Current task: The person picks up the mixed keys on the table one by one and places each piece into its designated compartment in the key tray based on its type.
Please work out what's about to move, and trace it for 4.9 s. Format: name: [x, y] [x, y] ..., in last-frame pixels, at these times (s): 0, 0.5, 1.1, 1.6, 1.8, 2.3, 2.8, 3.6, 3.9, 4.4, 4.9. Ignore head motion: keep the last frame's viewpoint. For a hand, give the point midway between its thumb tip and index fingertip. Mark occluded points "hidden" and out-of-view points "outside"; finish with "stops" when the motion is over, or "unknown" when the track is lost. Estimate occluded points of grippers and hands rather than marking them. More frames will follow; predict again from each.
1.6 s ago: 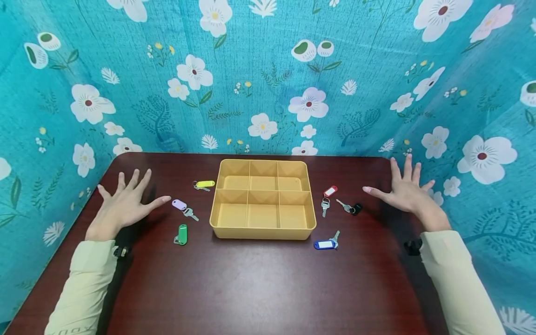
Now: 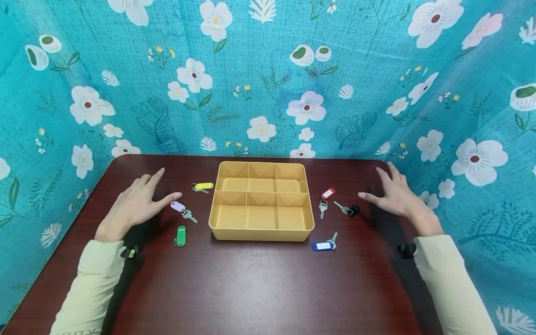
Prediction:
left hand: [174, 182] [181, 183] [189, 184] [198, 183] [201, 183] [210, 182] [217, 181] [225, 188] [226, 191] [229, 199] unknown
right hand: [375, 180] [375, 185] [367, 191] [365, 197] [365, 198] [366, 200] [364, 201] [360, 206] [359, 207] stops

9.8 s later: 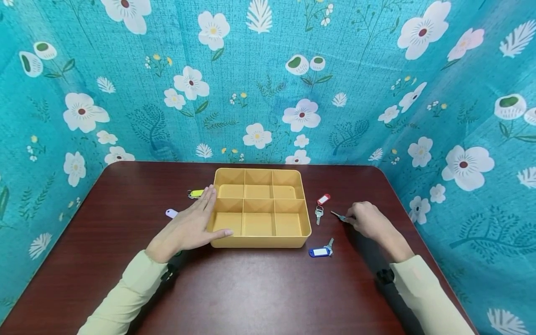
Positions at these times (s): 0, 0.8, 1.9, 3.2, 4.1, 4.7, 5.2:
key with black tag: [345, 219] [342, 216] [341, 206] [328, 193] [318, 180] [312, 176] [305, 174]
right hand: [351, 221] [350, 215] [346, 205] [335, 190] [323, 177] [317, 172] [311, 172]

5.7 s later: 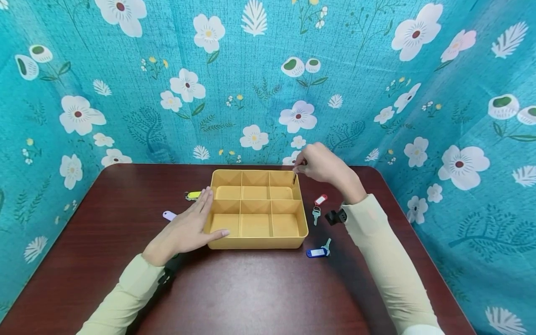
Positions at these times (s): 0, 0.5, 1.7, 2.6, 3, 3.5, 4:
key with black tag: [296, 173] [291, 173] [283, 176] [278, 178] [277, 180] stops
right hand: [299, 171] [295, 170] [287, 171] [283, 174] [282, 176] stops

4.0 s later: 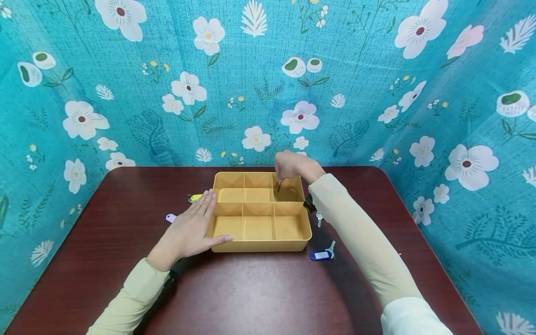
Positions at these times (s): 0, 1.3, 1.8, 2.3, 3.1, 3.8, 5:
key with black tag: [280, 184] [276, 186] [280, 196] stops
right hand: [284, 180] [280, 178] [282, 178] [285, 178] [295, 181] [302, 184] [317, 196]

